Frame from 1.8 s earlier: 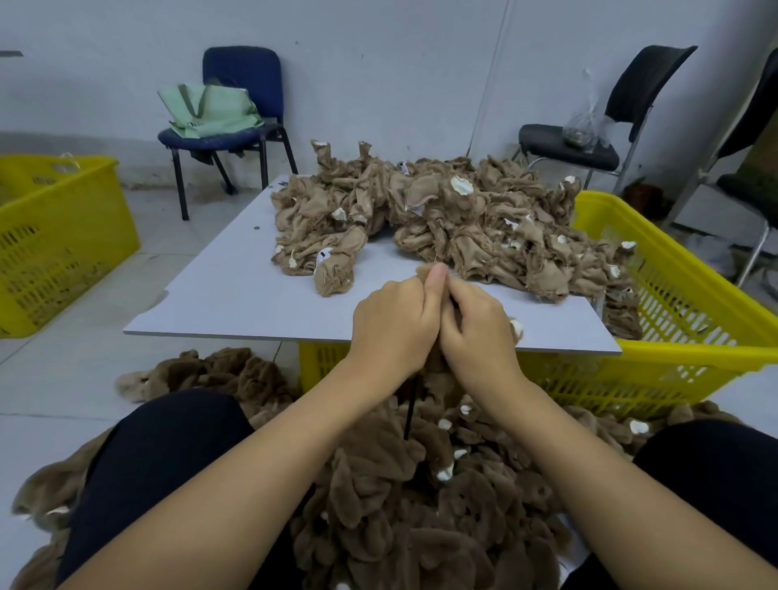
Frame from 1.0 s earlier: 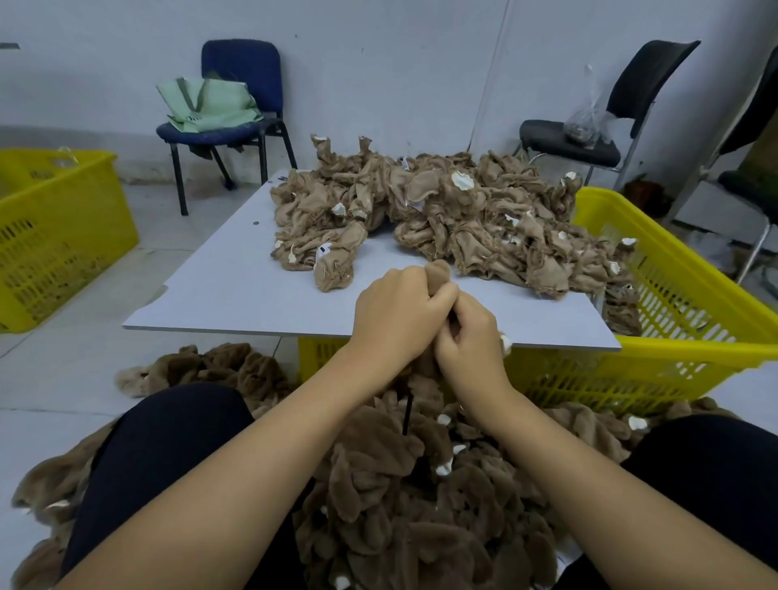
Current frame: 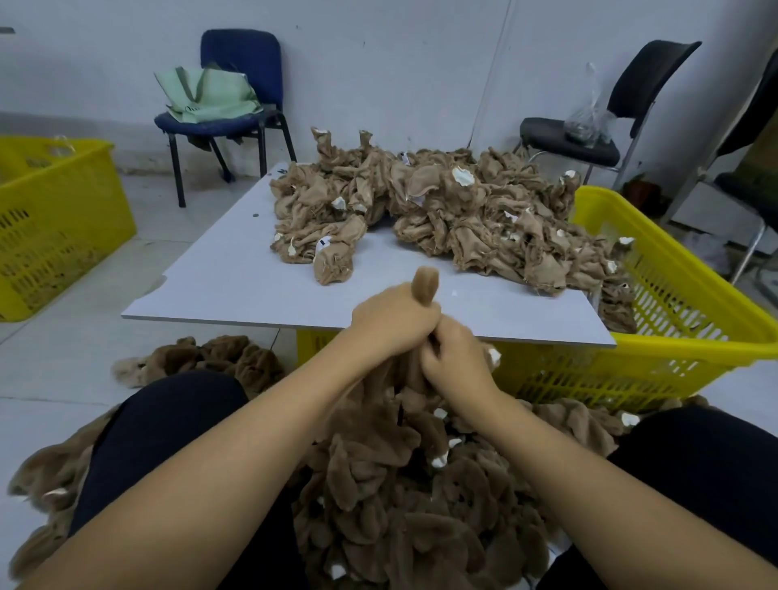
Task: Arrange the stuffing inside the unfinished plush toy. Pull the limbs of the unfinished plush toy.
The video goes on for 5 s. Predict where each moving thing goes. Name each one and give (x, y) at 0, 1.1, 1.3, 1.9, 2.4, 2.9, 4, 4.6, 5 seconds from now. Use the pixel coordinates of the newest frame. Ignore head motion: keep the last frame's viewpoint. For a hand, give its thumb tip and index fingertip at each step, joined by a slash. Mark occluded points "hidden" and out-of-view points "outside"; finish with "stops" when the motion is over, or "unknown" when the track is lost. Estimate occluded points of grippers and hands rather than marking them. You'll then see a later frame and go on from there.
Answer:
brown unfinished plush toy: (413, 359) (435, 291) (433, 298) (443, 294) (450, 311) (443, 304) (433, 355) (440, 341) (437, 353)
left hand: (428, 300)/(420, 312) (465, 337)/(437, 326) (412, 271)/(398, 291) (436, 302)/(410, 269) (440, 298)/(437, 274) (430, 264)/(435, 268) (442, 304)/(437, 305) (432, 283)/(447, 288) (426, 301)/(431, 293)
right hand: (421, 334)/(421, 340) (435, 293)/(426, 295) (439, 303)/(425, 294) (478, 278)/(471, 279) (448, 276)/(451, 269) (454, 254)/(447, 265) (406, 301)/(409, 300) (423, 275)/(422, 299) (430, 300)/(410, 300)

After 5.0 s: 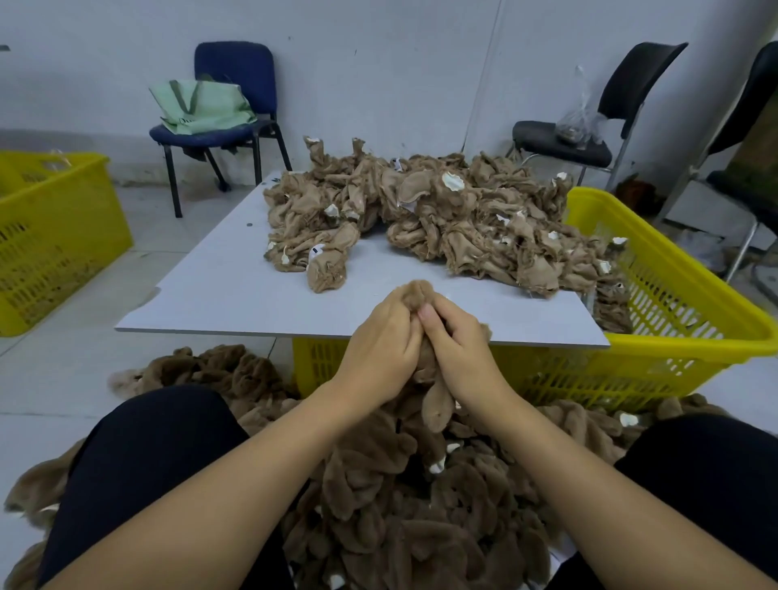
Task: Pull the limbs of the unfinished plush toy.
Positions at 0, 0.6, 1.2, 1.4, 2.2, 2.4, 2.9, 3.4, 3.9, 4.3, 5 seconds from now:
brown unfinished plush toy: (428, 359) (424, 347) (421, 349) (423, 348) (417, 349) (419, 343) (406, 365) (414, 361) (417, 353) (408, 371) (410, 375)
left hand: (416, 307)/(422, 298) (424, 301)/(412, 325) (409, 288)/(415, 282) (411, 279)/(417, 276) (420, 293)/(418, 291) (408, 281)/(420, 271) (426, 304)/(409, 296) (434, 300)/(434, 293) (419, 295)/(448, 278) (430, 309)/(430, 331) (423, 305)/(420, 323)
right hand: (420, 305)/(399, 306) (420, 292)/(417, 320) (427, 296)/(414, 258) (429, 288)/(410, 287) (427, 306)/(409, 310) (428, 293)/(406, 288) (412, 328)/(394, 332) (419, 326)/(400, 324) (421, 309)/(402, 307) (416, 337)/(400, 327) (408, 341)/(396, 348)

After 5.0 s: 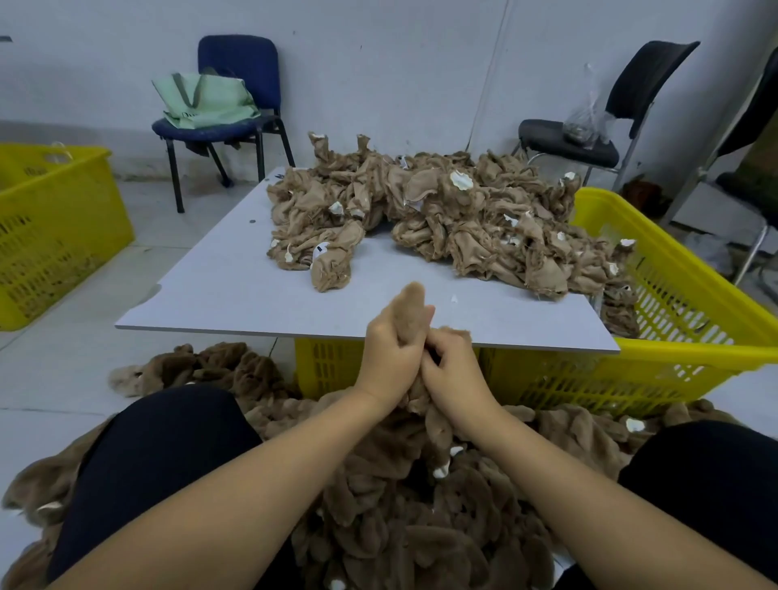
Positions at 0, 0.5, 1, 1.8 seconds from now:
brown unfinished plush toy: (417, 380) (409, 385) (417, 367) (427, 246)
left hand: (432, 308)/(428, 326) (441, 276)/(427, 317) (431, 318)/(410, 323) (416, 261)/(414, 221)
right hand: (415, 344)/(403, 352) (412, 344)/(401, 355) (429, 330)/(409, 328) (441, 256)/(446, 226)

